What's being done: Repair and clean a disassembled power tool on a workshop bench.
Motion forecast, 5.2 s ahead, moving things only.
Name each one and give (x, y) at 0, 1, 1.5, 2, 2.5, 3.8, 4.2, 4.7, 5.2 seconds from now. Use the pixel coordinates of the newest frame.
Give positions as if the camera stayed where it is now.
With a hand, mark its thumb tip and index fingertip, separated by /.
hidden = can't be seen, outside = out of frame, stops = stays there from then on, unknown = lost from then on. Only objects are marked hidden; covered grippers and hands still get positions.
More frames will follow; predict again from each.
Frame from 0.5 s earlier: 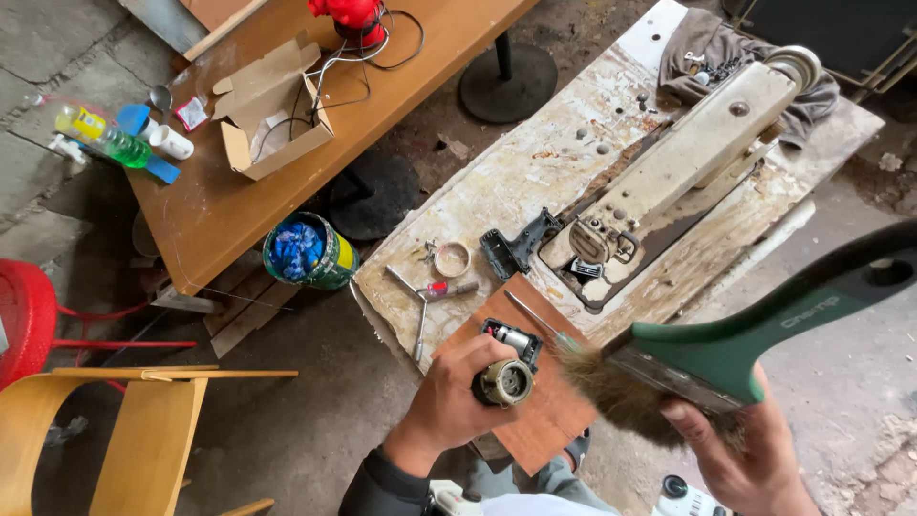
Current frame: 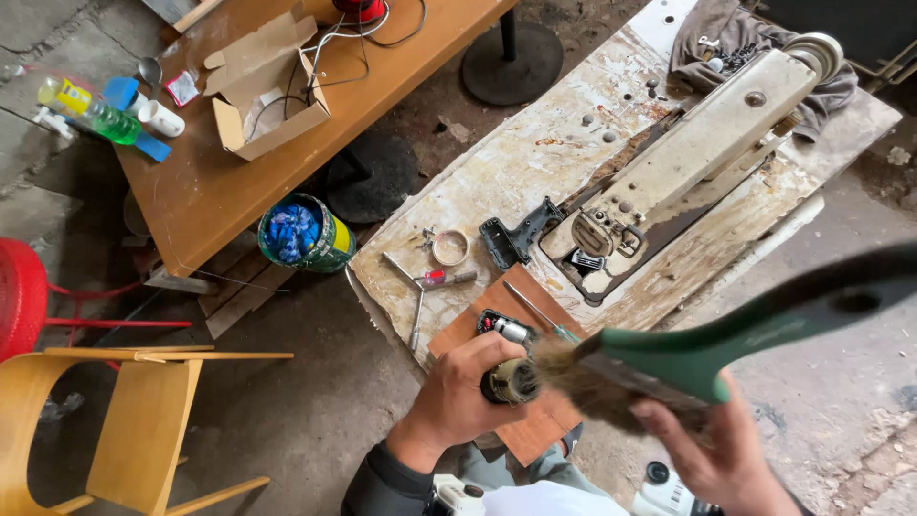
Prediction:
green-handled paintbrush: (695, 358) (607, 393) (593, 405) (609, 432) (605, 412) (470, 429) (548, 414) (557, 392) (540, 395)
drill motor and gearbox assembly: (510, 381) (502, 348) (493, 320) (503, 339) (494, 353) (372, 335) (429, 319) (417, 312) (414, 299)
left hand: (530, 400)/(523, 362) (543, 368)/(528, 341) (532, 360)/(512, 317) (538, 382)/(510, 348) (504, 368)/(479, 334) (369, 312)/(412, 303) (425, 292)/(456, 296) (444, 337)/(450, 276) (429, 326)/(453, 291)
right hand: (648, 409)/(658, 363) (584, 390)/(587, 350) (583, 394)/(581, 347) (596, 422)/(594, 382) (562, 382)/(570, 353) (448, 396)/(485, 382) (528, 384)/(562, 360) (536, 372)/(565, 344) (513, 366)/(534, 332)

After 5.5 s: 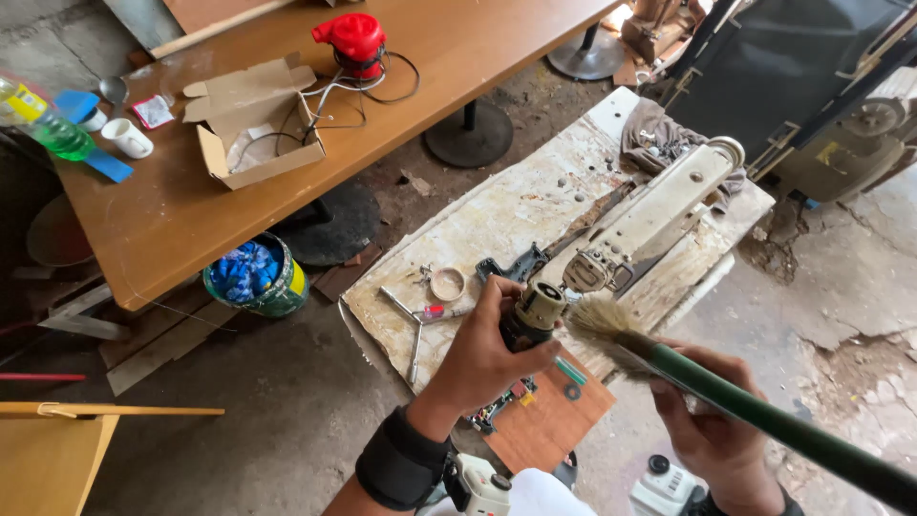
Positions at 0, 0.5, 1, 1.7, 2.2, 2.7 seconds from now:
green-handled paintbrush: (709, 390) (696, 400) (664, 433) (669, 411) (720, 376) (693, 417)
drill motor and gearbox assembly: (532, 317) (527, 314) (523, 335) (529, 340) (532, 330) (553, 330)
left hand: (559, 345)/(532, 300) (542, 329)/(541, 313) (549, 367)/(542, 329) (506, 305)/(538, 316) (547, 326)/(543, 305) (575, 353)/(566, 325)
right hand: (653, 380)/(675, 351) (643, 376)/(660, 350) (653, 422)/(660, 376) (623, 400)/(628, 362) (655, 375)/(664, 345) (672, 428)/(678, 369)

